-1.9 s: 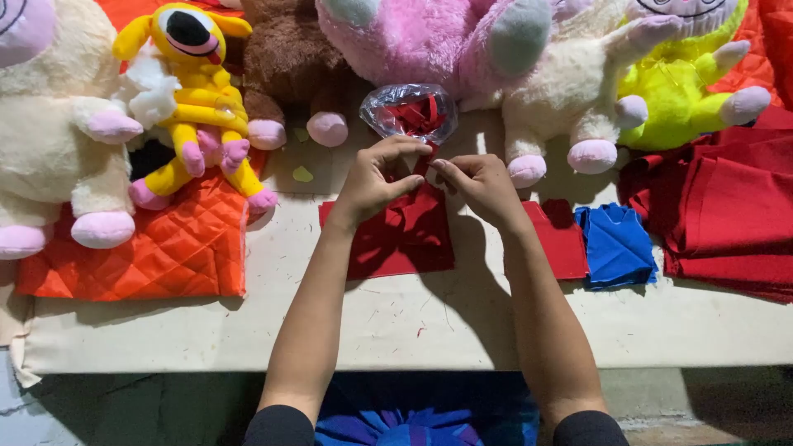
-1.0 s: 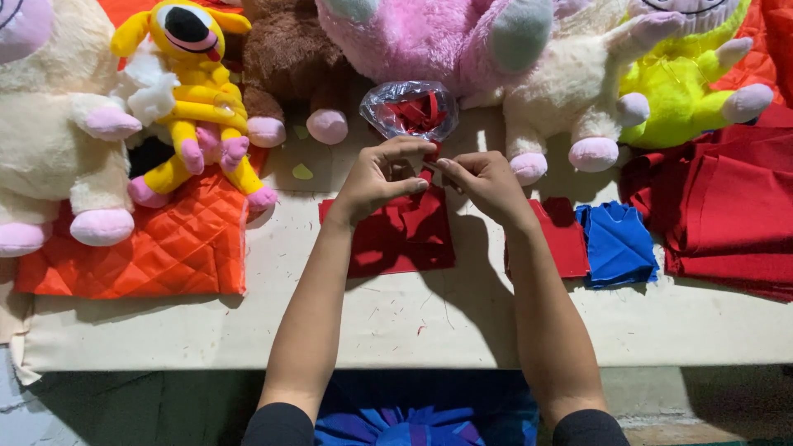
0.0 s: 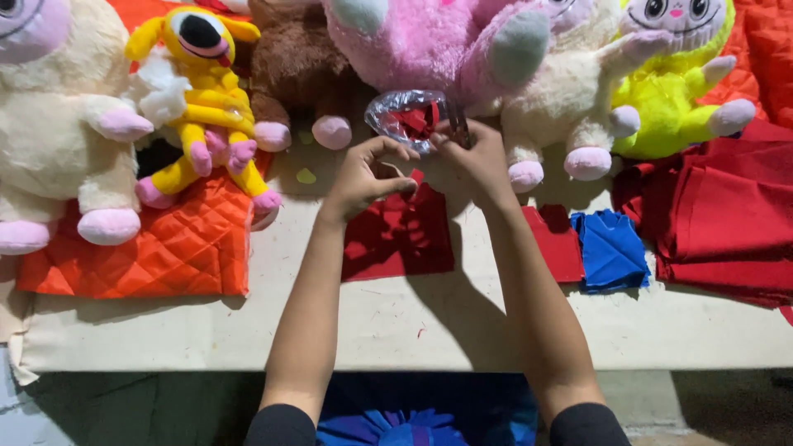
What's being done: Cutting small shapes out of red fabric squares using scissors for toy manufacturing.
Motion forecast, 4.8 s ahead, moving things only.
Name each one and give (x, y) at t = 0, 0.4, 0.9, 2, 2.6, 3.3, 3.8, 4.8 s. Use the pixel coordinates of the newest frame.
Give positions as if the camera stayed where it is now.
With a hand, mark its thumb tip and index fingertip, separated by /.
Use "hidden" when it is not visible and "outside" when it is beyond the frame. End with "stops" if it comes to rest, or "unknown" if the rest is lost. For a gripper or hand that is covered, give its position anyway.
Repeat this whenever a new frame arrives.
small dark thread snips: (457, 125) (459, 164) (458, 171) (443, 185) (439, 184) (439, 179) (468, 170) (454, 172)
narrow red fabric strip: (415, 180) (437, 181) (428, 173) (434, 174) (435, 174) (437, 172) (438, 173) (432, 184)
left hand: (416, 185)/(410, 155) (435, 195)/(430, 178) (432, 186)/(437, 162) (436, 193)/(442, 161) (439, 193)/(441, 158) (439, 195)/(440, 154) (430, 203)/(437, 164) (440, 197)/(437, 140)
right hand: (431, 136)/(435, 130) (440, 181)/(444, 183) (467, 144)/(463, 194) (442, 173)/(445, 198) (441, 176)/(447, 204) (448, 174)/(450, 200) (447, 174)/(445, 159) (437, 191)/(446, 191)

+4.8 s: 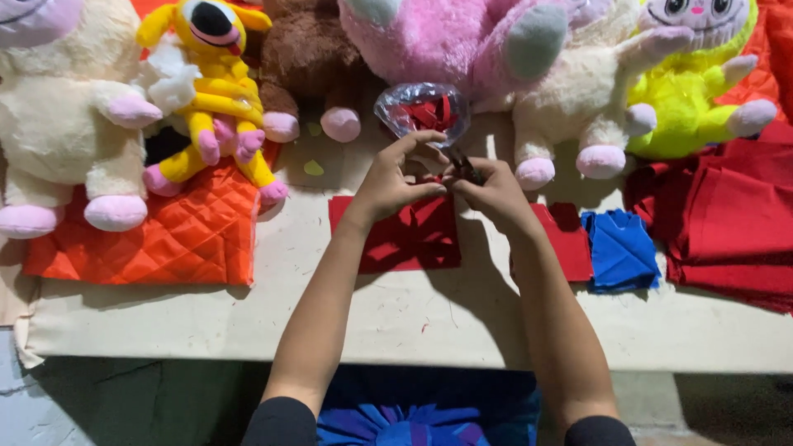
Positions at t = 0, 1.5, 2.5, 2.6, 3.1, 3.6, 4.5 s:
small dark thread snips: (462, 166) (464, 178) (452, 189) (452, 189) (453, 191) (453, 189) (468, 181)
narrow red fabric strip: (439, 178) (428, 166) (437, 175) (438, 176) (444, 178) (443, 174) (435, 185)
left hand: (447, 192)/(445, 133) (431, 176)/(441, 141) (441, 196)/(449, 156) (443, 198)/(452, 156) (449, 201)/(458, 157) (447, 202)/(455, 152) (430, 165)/(438, 155)
right hand: (444, 186)/(453, 185) (467, 171)/(472, 199) (450, 181)/(450, 203) (450, 183)/(450, 204) (453, 187)/(455, 210) (453, 184)/(458, 211) (456, 200)/(456, 197)

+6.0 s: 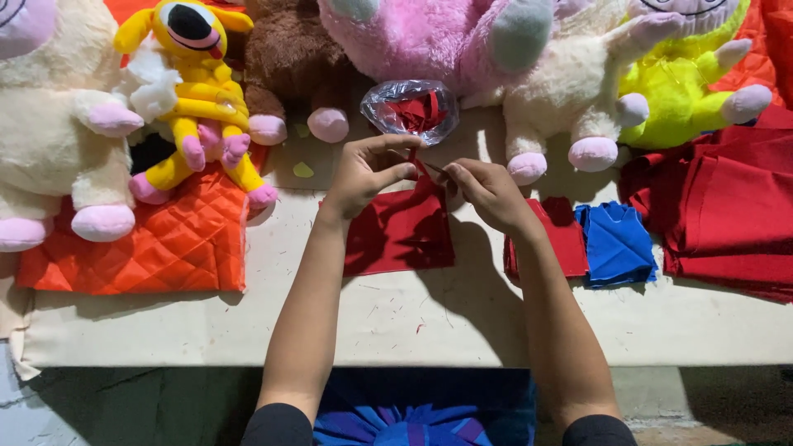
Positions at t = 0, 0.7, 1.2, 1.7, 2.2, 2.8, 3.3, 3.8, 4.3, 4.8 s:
small dark thread snips: (440, 172) (440, 181) (438, 178) (450, 176) (460, 128) (457, 161) (462, 153) (447, 179) (446, 181) (454, 173)
narrow red fabric strip: (415, 162) (425, 169) (426, 170) (423, 172) (422, 171) (440, 166) (434, 161) (429, 167) (423, 173) (438, 183)
left hand: (419, 169)/(421, 137) (427, 191)/(436, 151) (427, 198)/(435, 150) (431, 201)/(435, 144) (420, 169)/(413, 182) (426, 172)/(423, 165) (427, 180)/(433, 157) (430, 188)/(437, 144) (431, 193)/(438, 143) (431, 198)/(434, 130)
right hand: (448, 159)/(440, 186) (445, 174)/(444, 195) (445, 173)/(443, 194) (434, 187)/(430, 183) (436, 134)/(437, 137) (442, 177)/(445, 179) (453, 153)/(447, 157) (456, 172)/(445, 180) (451, 174)/(443, 187) (437, 185)/(434, 175)

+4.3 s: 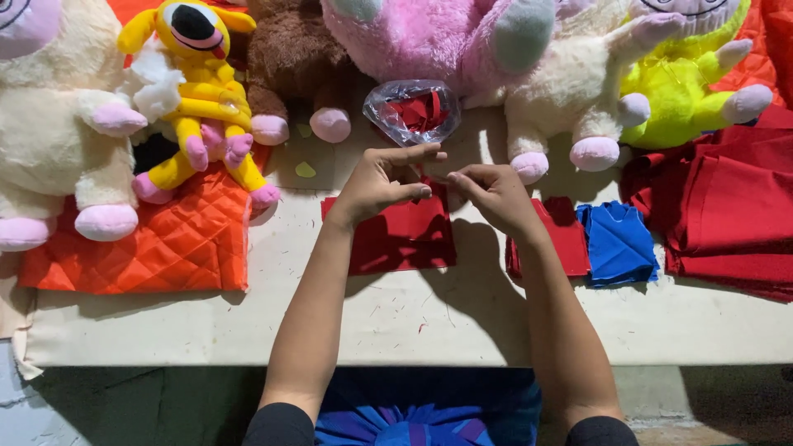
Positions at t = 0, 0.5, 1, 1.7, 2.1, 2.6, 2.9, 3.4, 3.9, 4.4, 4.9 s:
small dark thread snips: (447, 181) (456, 173) (472, 118) (477, 153) (474, 155) (450, 170) (454, 169) (452, 171) (451, 172) (477, 162) (465, 167)
narrow red fabric strip: (425, 173) (440, 184) (439, 177) (454, 162) (453, 166) (424, 162) (429, 164) (440, 173) (440, 174) (445, 177) (423, 180)
left hand: (433, 193)/(439, 144) (433, 198)/(436, 131) (433, 188)/(430, 162) (444, 177)/(446, 165) (444, 181)/(450, 156) (419, 166)/(436, 141) (425, 179)/(441, 145) (435, 190)/(452, 156) (434, 190)/(451, 154) (439, 197)/(458, 159) (420, 182)/(437, 152)
right hand: (452, 174)/(445, 187) (439, 186)/(436, 176) (448, 125)/(444, 120) (461, 154)/(458, 168) (449, 167)/(453, 171) (456, 160)/(454, 193) (461, 157)/(458, 189) (454, 165)/(455, 193) (456, 167)/(454, 187) (450, 167)/(455, 167) (453, 177)/(446, 173)

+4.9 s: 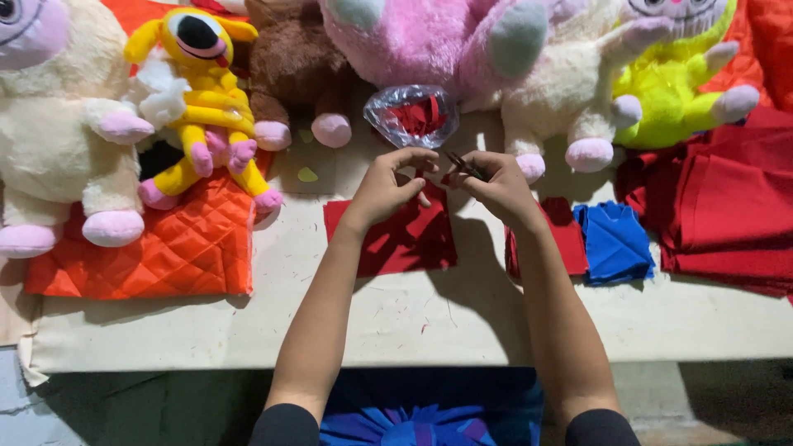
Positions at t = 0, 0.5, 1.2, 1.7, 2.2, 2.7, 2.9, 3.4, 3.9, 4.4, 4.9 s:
small dark thread snips: (465, 166) (449, 151) (469, 162) (476, 155) (455, 166) (449, 174) (447, 176) (447, 176) (488, 152) (470, 175) (475, 146)
narrow red fabric strip: (424, 180) (430, 177) (446, 182) (442, 181) (431, 160) (434, 164) (436, 166) (439, 168) (443, 168) (419, 169) (411, 169)
left hand: (420, 182)/(437, 152) (432, 183)/(425, 114) (446, 193)/(438, 124) (428, 186)/(441, 171) (426, 172)/(438, 140) (429, 179)/(442, 146) (432, 178)/(444, 145) (435, 180)/(446, 146) (434, 187)/(448, 151) (417, 170)/(426, 138) (413, 159)/(416, 122)
right hand: (453, 176)/(446, 172) (434, 157)/(444, 180) (442, 177)/(447, 177) (448, 163)/(449, 164) (463, 159)/(452, 174) (454, 167)/(448, 182) (448, 169)/(443, 183) (450, 169)/(443, 183) (459, 159)/(463, 150) (452, 187)/(444, 180) (448, 150)/(448, 143)

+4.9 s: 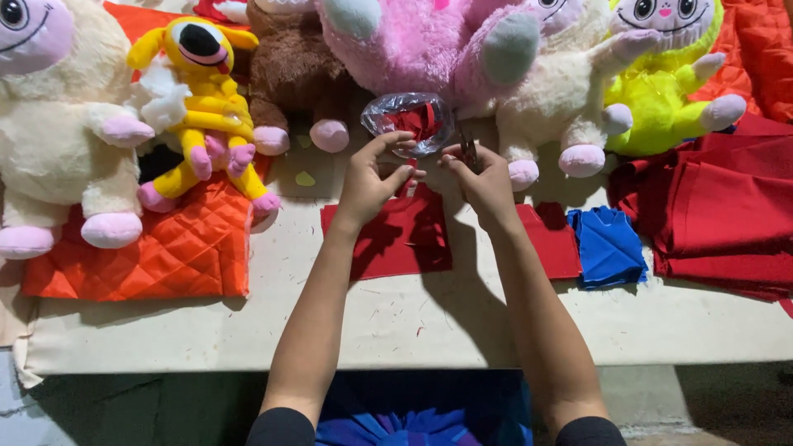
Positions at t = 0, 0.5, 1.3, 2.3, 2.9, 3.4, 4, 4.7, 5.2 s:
small dark thread snips: (470, 155) (453, 136) (466, 159) (448, 180) (443, 188) (443, 187) (443, 185) (460, 171) (446, 157)
narrow red fabric strip: (408, 177) (406, 178) (439, 179) (430, 174) (436, 184) (436, 184) (433, 176) (436, 170) (429, 179)
left hand: (409, 167)/(412, 132) (410, 166)/(408, 126) (431, 190)/(438, 159) (431, 192)/(437, 155) (436, 201)/(445, 168) (435, 203)/(445, 165) (434, 201)/(442, 157) (423, 203)/(434, 156) (434, 194)/(431, 140)
right hand: (443, 158)/(444, 152) (433, 140)/(432, 128) (444, 169)/(445, 168) (451, 167)/(456, 204) (445, 183)/(449, 207) (448, 183)/(450, 208) (452, 180)/(454, 205) (442, 168)/(439, 160) (434, 156)/(437, 172)

